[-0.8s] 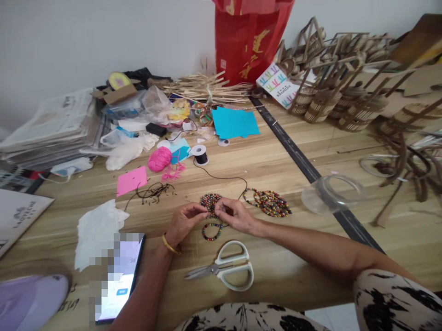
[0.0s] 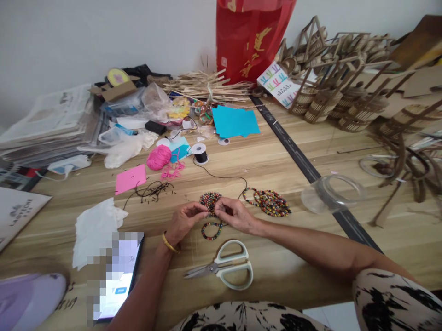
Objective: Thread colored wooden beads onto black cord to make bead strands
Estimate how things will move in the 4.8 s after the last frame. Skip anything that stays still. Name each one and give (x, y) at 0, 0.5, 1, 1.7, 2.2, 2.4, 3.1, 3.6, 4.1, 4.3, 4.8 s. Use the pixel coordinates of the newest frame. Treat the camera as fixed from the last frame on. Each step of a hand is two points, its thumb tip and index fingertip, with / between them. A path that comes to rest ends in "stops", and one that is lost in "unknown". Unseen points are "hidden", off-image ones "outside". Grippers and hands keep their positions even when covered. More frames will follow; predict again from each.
left hand: (209, 215)/(208, 212) (208, 214)/(207, 211) (209, 214)/(207, 211) (209, 214)/(208, 211) (213, 217)/(212, 214) (213, 217)/(213, 215) (211, 215)/(211, 216) (211, 215)/(211, 216) (209, 213)/(208, 214) (201, 206)/(201, 208) (197, 206)/(199, 208)

